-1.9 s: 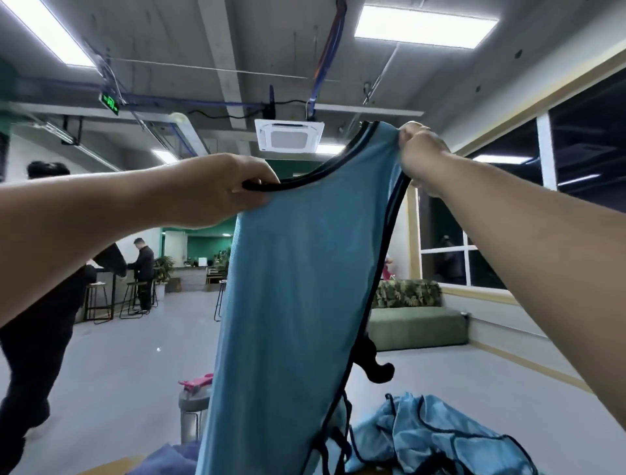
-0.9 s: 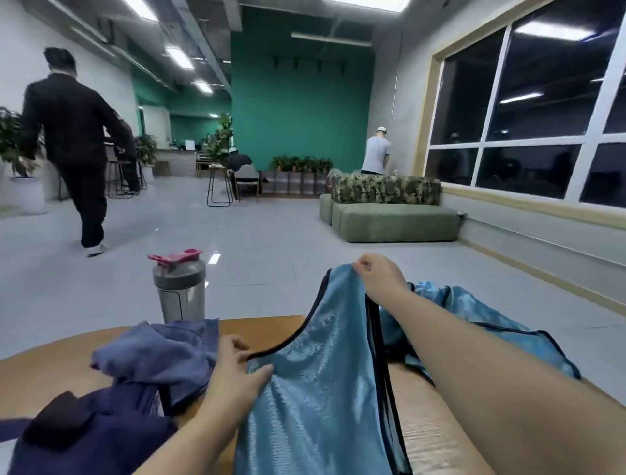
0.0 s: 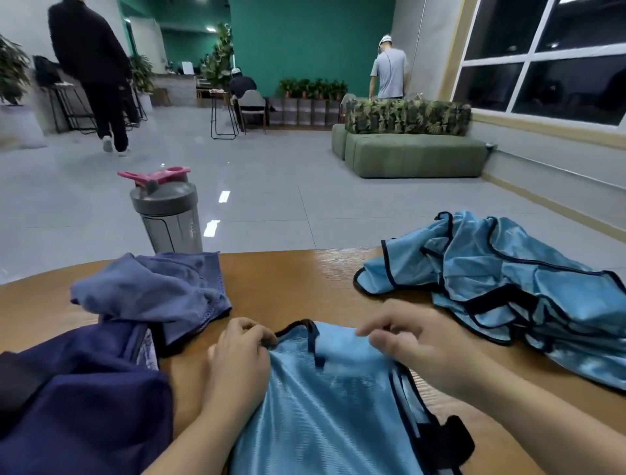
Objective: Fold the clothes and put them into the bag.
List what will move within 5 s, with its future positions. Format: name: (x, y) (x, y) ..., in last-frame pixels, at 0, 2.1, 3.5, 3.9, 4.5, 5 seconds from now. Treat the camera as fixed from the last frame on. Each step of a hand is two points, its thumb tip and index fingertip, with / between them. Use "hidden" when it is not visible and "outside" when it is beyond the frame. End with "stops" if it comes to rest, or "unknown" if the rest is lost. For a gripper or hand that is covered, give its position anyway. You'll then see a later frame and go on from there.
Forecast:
light blue sports vest with black trim: (328, 411) (367, 459) outside outside outside outside
left hand: (258, 340)/(278, 340) (260, 376)/(262, 363) (383, 435)/(396, 381) (365, 412)/(387, 369) (395, 419)/(397, 422) (307, 369)/(291, 347)
right hand: (357, 328)/(356, 336) (413, 351)/(399, 334) (438, 368)/(458, 378) (480, 447)/(485, 467) (421, 402)/(408, 392) (419, 375)/(398, 342)

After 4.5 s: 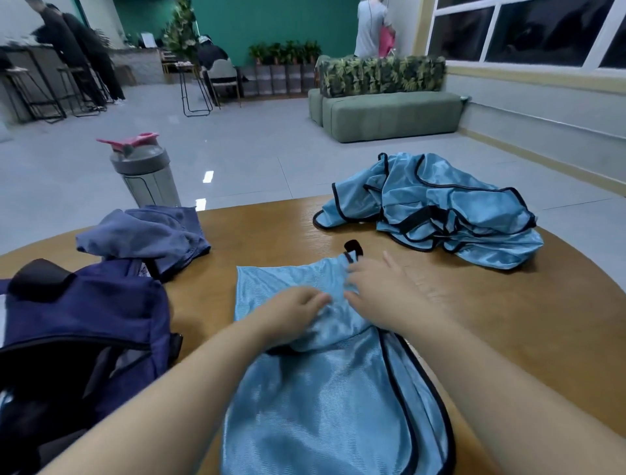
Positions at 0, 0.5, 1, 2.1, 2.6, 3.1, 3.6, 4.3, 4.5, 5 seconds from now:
light blue sports vest with black trim: (328, 372) (331, 368) (318, 332) (291, 373) (281, 346) (289, 390) (294, 408) (214, 356) (148, 341) outside
navy duffel bag: (73, 357) (73, 357) (73, 357) (73, 357) (73, 357) (73, 357) (73, 357) (73, 357) outside outside
left hand: (326, 295)/(332, 301) (272, 283)/(260, 271) (238, 244)/(231, 234) (262, 432)/(304, 411) (255, 436)/(267, 409) (233, 383)/(232, 406) (238, 409)/(222, 393) outside outside outside
right hand: (347, 285)/(343, 284) (352, 274)/(341, 257) (348, 236)/(349, 223) (351, 459)/(325, 424) (317, 381)/(323, 391) (320, 358)/(322, 377) (294, 382)/(287, 324) (99, 381)/(106, 371) (13, 360)/(8, 366) outside

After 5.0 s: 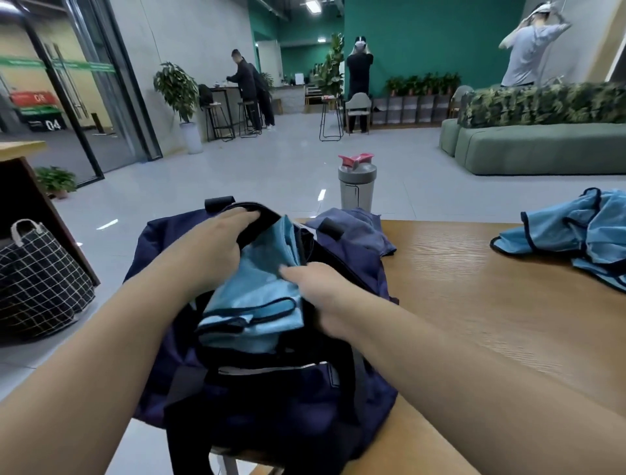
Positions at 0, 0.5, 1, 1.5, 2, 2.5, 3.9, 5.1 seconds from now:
light blue sports vest with black trim: (256, 289) (278, 293) (237, 294) (237, 294) hidden hidden hidden hidden
light blue sports vest with black trim: (606, 235) (606, 235) (606, 235) (606, 235) (606, 235) outside outside (576, 284)
navy duffel bag: (259, 338) (248, 341) (223, 333) (331, 296) stops
left hand: (234, 233)/(258, 202) (299, 322)/(283, 277) (390, 299)/(378, 270) (479, 325)/(474, 277) (472, 315)/(465, 281) (472, 315)/(461, 283) (555, 375)/(543, 320) (480, 300)/(467, 287)
right hand: (274, 279)/(265, 285) (315, 260)/(316, 233) (394, 281)/(383, 269) (598, 314)/(617, 285) outside outside (557, 355)/(555, 369) (520, 281)/(512, 267)

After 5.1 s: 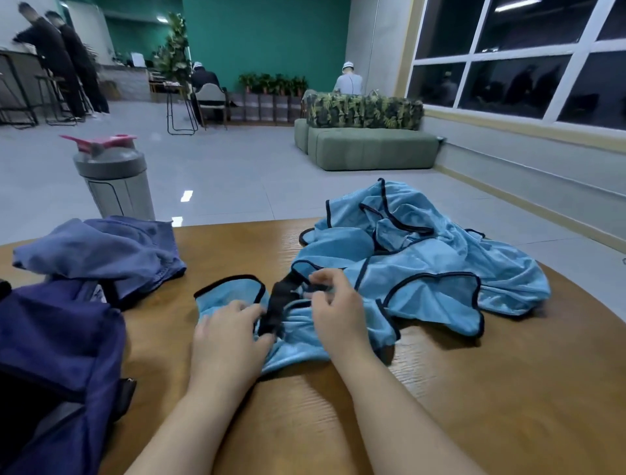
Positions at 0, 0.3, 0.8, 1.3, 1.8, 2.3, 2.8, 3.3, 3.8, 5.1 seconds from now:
light blue sports vest with black trim: (352, 294) (316, 304) (263, 336) (266, 350) (268, 355) (265, 355) (275, 353) (286, 346) (273, 413) (120, 440)
left hand: (278, 323)/(267, 306) (218, 302)/(210, 289) (276, 299)/(273, 279) (274, 313)/(262, 302) (262, 281)/(248, 256) (269, 283)/(259, 267) (255, 306)/(259, 287) (279, 269)/(273, 275) (266, 300)/(286, 321) unknown
right hand: (317, 290)/(309, 274) (358, 292)/(389, 266) (301, 289)/(306, 301) (289, 290)/(285, 273) (300, 282)/(288, 255) (297, 280)/(292, 253) (296, 291)/(293, 280) (306, 261)/(300, 263) (279, 326)/(272, 314) (333, 315)/(343, 325)

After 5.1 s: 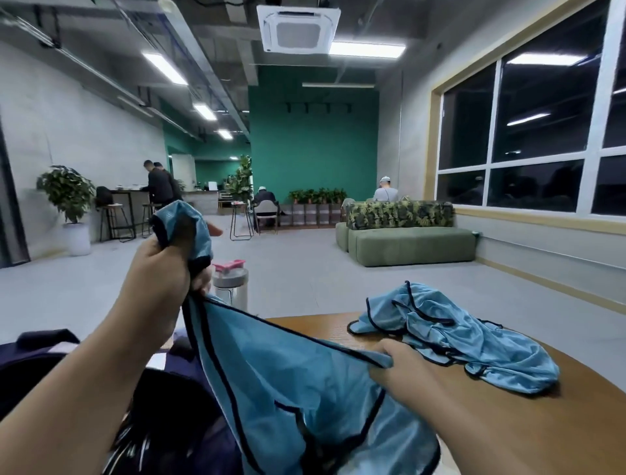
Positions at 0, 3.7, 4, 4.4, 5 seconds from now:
light blue sports vest with black trim: (298, 382) (337, 453) (321, 450) (324, 446) (334, 468)
left hand: (197, 216)/(218, 232) (332, 429)/(322, 431) (309, 390)/(323, 416) (272, 363)/(267, 354) (351, 402)/(357, 402)
right hand: (369, 367)/(375, 371) (368, 383)/(378, 390) (357, 432)/(357, 433) (378, 384)/(388, 393) (356, 395)/(339, 401)

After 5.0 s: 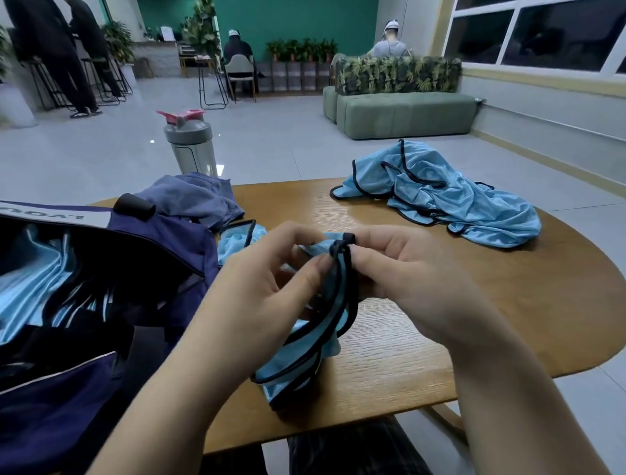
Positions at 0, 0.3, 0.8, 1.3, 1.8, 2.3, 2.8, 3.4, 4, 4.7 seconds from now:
light blue sports vest with black trim: (308, 318) (312, 324) (311, 314) (321, 311) (325, 315) (328, 308) (395, 218) outside hidden (344, 202)
left hand: (330, 253)/(338, 253) (333, 259)/(318, 263) (320, 260)/(303, 270) (315, 271)/(318, 278) (341, 256)/(323, 255) (346, 225)/(330, 220) (427, 177)/(433, 177) unknown
right hand: (337, 247)/(317, 253) (343, 261)/(316, 260) (353, 255)/(340, 250) (393, 246)/(356, 243) (381, 267)/(349, 238) (362, 190)/(367, 214) outside unknown

